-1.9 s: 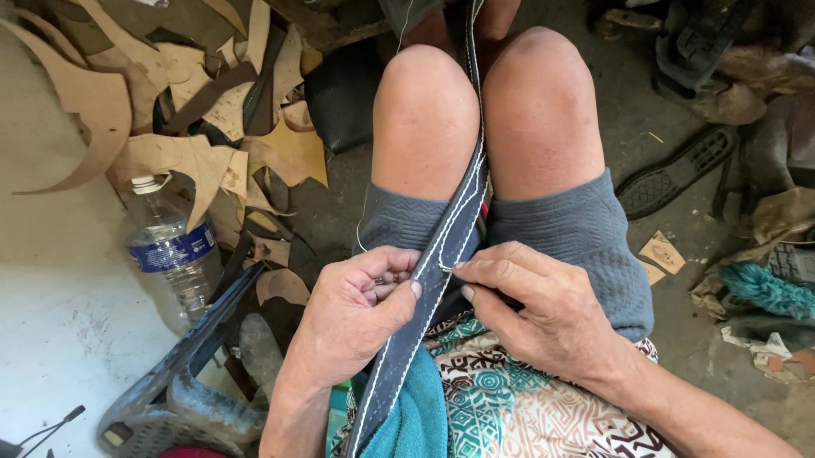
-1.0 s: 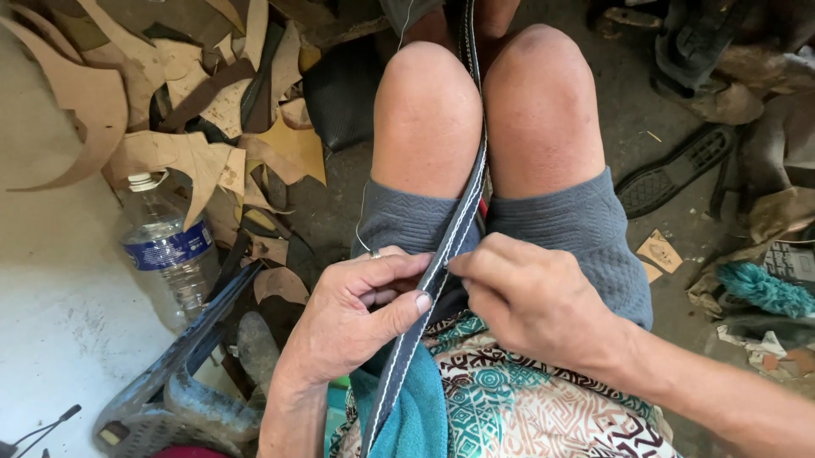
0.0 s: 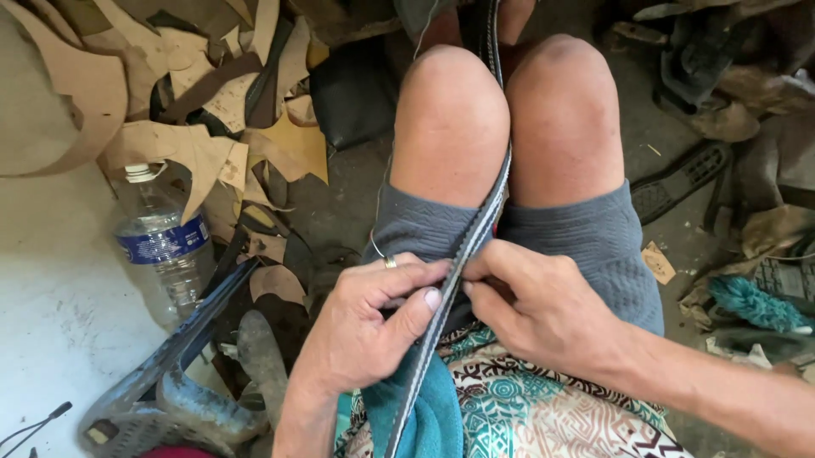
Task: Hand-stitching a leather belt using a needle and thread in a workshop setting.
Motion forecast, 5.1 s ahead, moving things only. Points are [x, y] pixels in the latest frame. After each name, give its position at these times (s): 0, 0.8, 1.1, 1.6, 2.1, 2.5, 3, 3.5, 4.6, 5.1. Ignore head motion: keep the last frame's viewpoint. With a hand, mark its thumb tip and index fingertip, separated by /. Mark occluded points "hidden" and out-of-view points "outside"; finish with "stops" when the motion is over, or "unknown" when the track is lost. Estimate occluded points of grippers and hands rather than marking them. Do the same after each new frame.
dark leather belt with white stitching: [457, 267] [492, 274] [490, 272] [498, 274] [504, 275] [500, 273] [499, 273] [501, 271] [498, 271] [488, 274]
wooden-handled stitching awl: [490, 284] [536, 289] [502, 286] [510, 284] [518, 281] [554, 280] [570, 299] [553, 286] [548, 293] [528, 317]
left hand: [436, 294]/[453, 267] [395, 327]/[407, 330] [453, 290]/[477, 275] [467, 310]/[478, 300] [481, 295]/[495, 284] [474, 297]/[489, 278] [473, 299]/[481, 272] [474, 299]/[483, 276] [472, 296]/[480, 279] [461, 295]/[472, 286]
right hand: [477, 285]/[474, 285] [512, 304]/[515, 269] [505, 293]/[503, 282] [506, 289]/[516, 284] [535, 287]/[529, 266] [557, 283]/[546, 251] [561, 300]/[556, 263] [537, 287]/[534, 247] [530, 299]/[529, 259] [514, 330]/[500, 312]

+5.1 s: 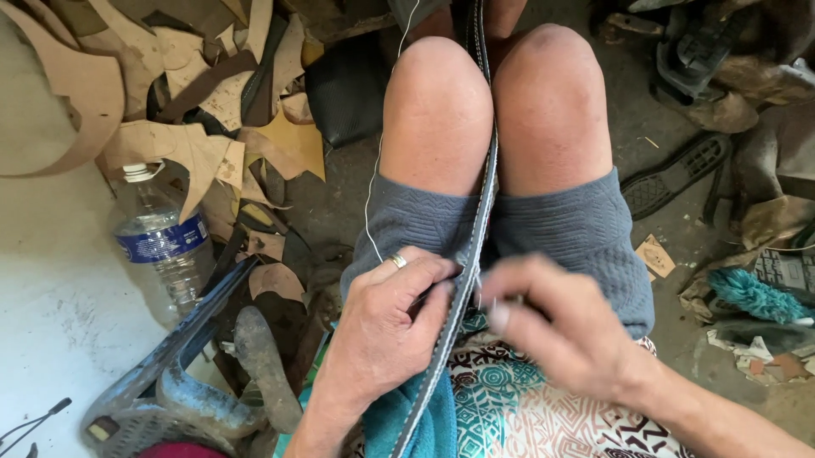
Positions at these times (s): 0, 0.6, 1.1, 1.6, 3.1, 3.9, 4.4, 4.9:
dark leather belt with white stitching: [471, 260] [483, 267] [474, 261] [473, 258] [460, 260] [447, 260] [438, 254] [442, 252]
wooden-handled stitching awl: [512, 302] [494, 342] [479, 374] [479, 374] [476, 273] hidden hidden [484, 262]
left hand: [445, 281]/[456, 272] [499, 316]/[442, 322] [455, 278]/[479, 310] [459, 283]/[410, 312] [443, 296]/[461, 275] [434, 286]/[452, 269] [427, 280]/[438, 269] [431, 282]/[439, 263]
right hand: [497, 315]/[484, 297] [463, 375]/[493, 365] [479, 361]/[505, 358] [473, 371]/[505, 360] [496, 282]/[475, 270] [475, 285]/[468, 271] [466, 283]/[460, 276] [465, 271]/[461, 273]

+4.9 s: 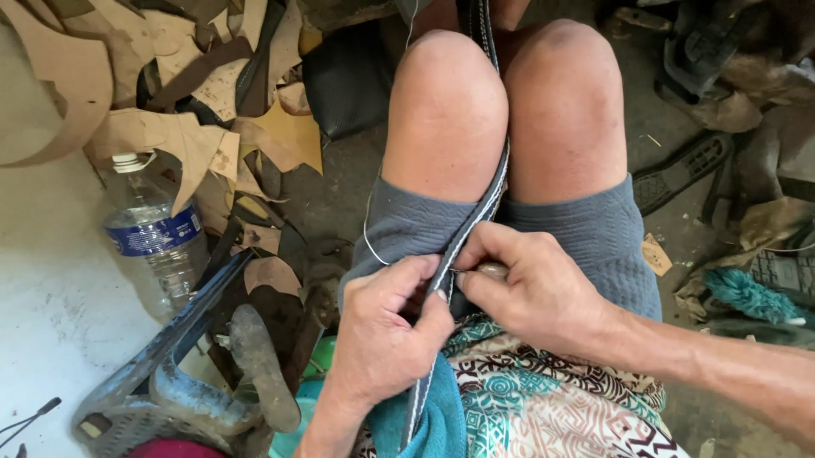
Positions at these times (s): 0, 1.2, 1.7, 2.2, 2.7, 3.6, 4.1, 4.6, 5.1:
dark leather belt with white stitching: [448, 261] [484, 275] [489, 270] [491, 274] [490, 272] [487, 275] [481, 276] [502, 278] [463, 280]
wooden-handled stitching awl: [490, 270] [510, 294] [502, 289] hidden hidden [536, 279] [533, 295] [507, 296] [482, 297]
white thread: [365, 232] [376, 230] [369, 231] [373, 231] [374, 233] [376, 228] [377, 230] [389, 232] [417, 278]
left hand: [436, 292]/[445, 272] [441, 325]/[443, 304] [445, 336]/[451, 350] [453, 307]/[474, 283] [445, 314]/[462, 278] [457, 300]/[473, 274] [455, 298]/[465, 273] [450, 338]/[463, 333] [403, 336]/[409, 271]
right hand: [470, 279]/[466, 280] [501, 299]/[498, 286] [498, 293]/[500, 286] [504, 290]/[512, 302] [497, 296]/[500, 281] [533, 284]/[523, 248] [522, 296]/[510, 271] [537, 410]/[522, 397] [489, 305]/[471, 294]

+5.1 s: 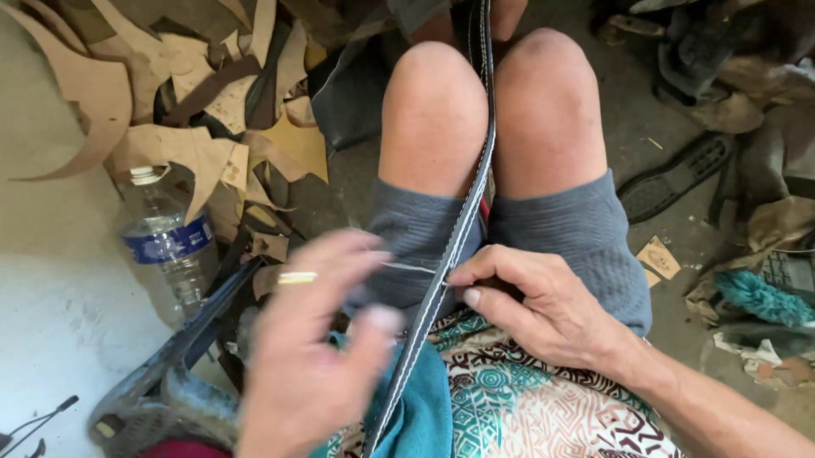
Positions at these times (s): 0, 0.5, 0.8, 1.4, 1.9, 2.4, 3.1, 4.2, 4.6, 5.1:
dark leather belt with white stitching: [446, 268] [451, 263] [450, 263] [450, 262] [438, 262] [435, 261] [437, 262] [429, 260] [448, 263] [450, 265]
wooden-handled stitching awl: [463, 284] [472, 275] [470, 275] [465, 275] [476, 273] [487, 271] [490, 274] [507, 259] [513, 253] [521, 258]
white thread: [401, 266] [370, 220] stops
left hand: [384, 316]/[390, 256] [433, 301]/[448, 274] [432, 298]/[451, 276] [435, 298]/[453, 277] [419, 295]/[439, 270] [419, 293]/[435, 267] [416, 292]/[433, 267] [410, 296]/[421, 271] [423, 306]/[435, 295] [413, 296]/[433, 294]
right hand: [470, 291]/[453, 282] [493, 280]/[468, 274] [495, 281]/[468, 274] [493, 281]/[467, 275] [457, 288]/[454, 272] [477, 275]/[453, 272] [481, 277]/[456, 272] [465, 288]/[436, 265] [483, 271]/[468, 271] [486, 273]/[473, 272]

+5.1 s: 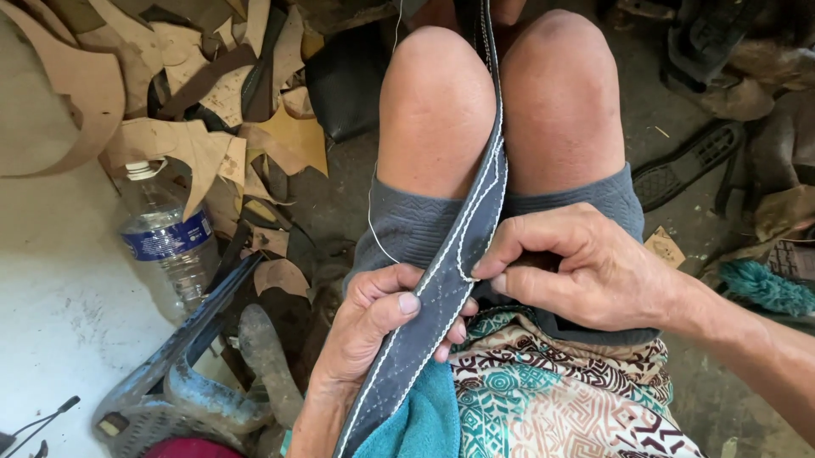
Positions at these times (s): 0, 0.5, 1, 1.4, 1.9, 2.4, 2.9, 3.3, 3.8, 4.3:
dark leather belt with white stitching: [457, 267] [456, 268] [453, 265] [447, 264] [477, 274] [454, 248] stops
wooden-handled stitching awl: [532, 261] [474, 279] [488, 278] [499, 278] [512, 277] [548, 285] [495, 284] [508, 267] [518, 285] [509, 279]
white thread: [369, 223] [369, 223] [369, 223] [369, 223] [371, 234] [351, 224] stops
left hand: [419, 301]/[439, 298] [419, 302]/[441, 296] [432, 298]/[452, 272] [430, 295]/[450, 269] [458, 333]/[481, 329] [459, 313]/[445, 267] [457, 302]/[459, 230] [453, 303]/[462, 228] [454, 307]/[451, 226] [455, 301]/[450, 218]
right hand: [495, 277]/[481, 275] [502, 287]/[473, 285] [481, 293]/[492, 289] [477, 286]/[476, 278] [535, 281]/[521, 263] [520, 311]/[505, 274] [464, 281]/[450, 257] [472, 259]/[460, 240] [482, 276]/[468, 265] [474, 272]/[463, 262]

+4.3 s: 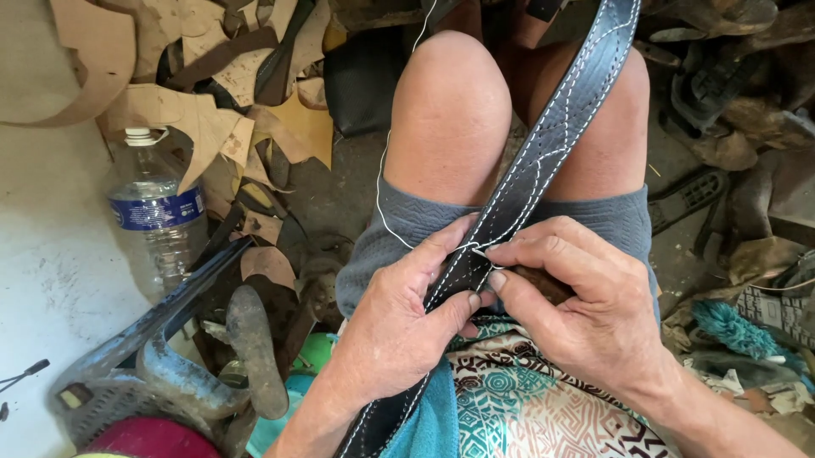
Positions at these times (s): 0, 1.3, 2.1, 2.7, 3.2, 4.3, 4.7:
dark leather belt with white stitching: [480, 244] [484, 230] [497, 226] [519, 230] [518, 232] [477, 232] [477, 234]
wooden-handled stitching awl: [537, 279] hidden hidden [516, 276] [538, 281] [574, 311] [561, 275]
white thread: [381, 216] [382, 212] [384, 202] [395, 207] [395, 212] [412, 195] [411, 195]
left hand: [479, 296]/[481, 216] [457, 286]/[465, 208] [464, 289]/[472, 214] [469, 300]/[499, 234] [461, 307]/[494, 232] [447, 258]/[464, 226] [446, 257]/[468, 228]
right hand: [502, 269]/[494, 258] [490, 263]/[481, 247] [494, 283]/[486, 254] [526, 281]/[511, 268] [543, 295]/[519, 263] [541, 317]/[519, 303] [525, 279]/[512, 257]

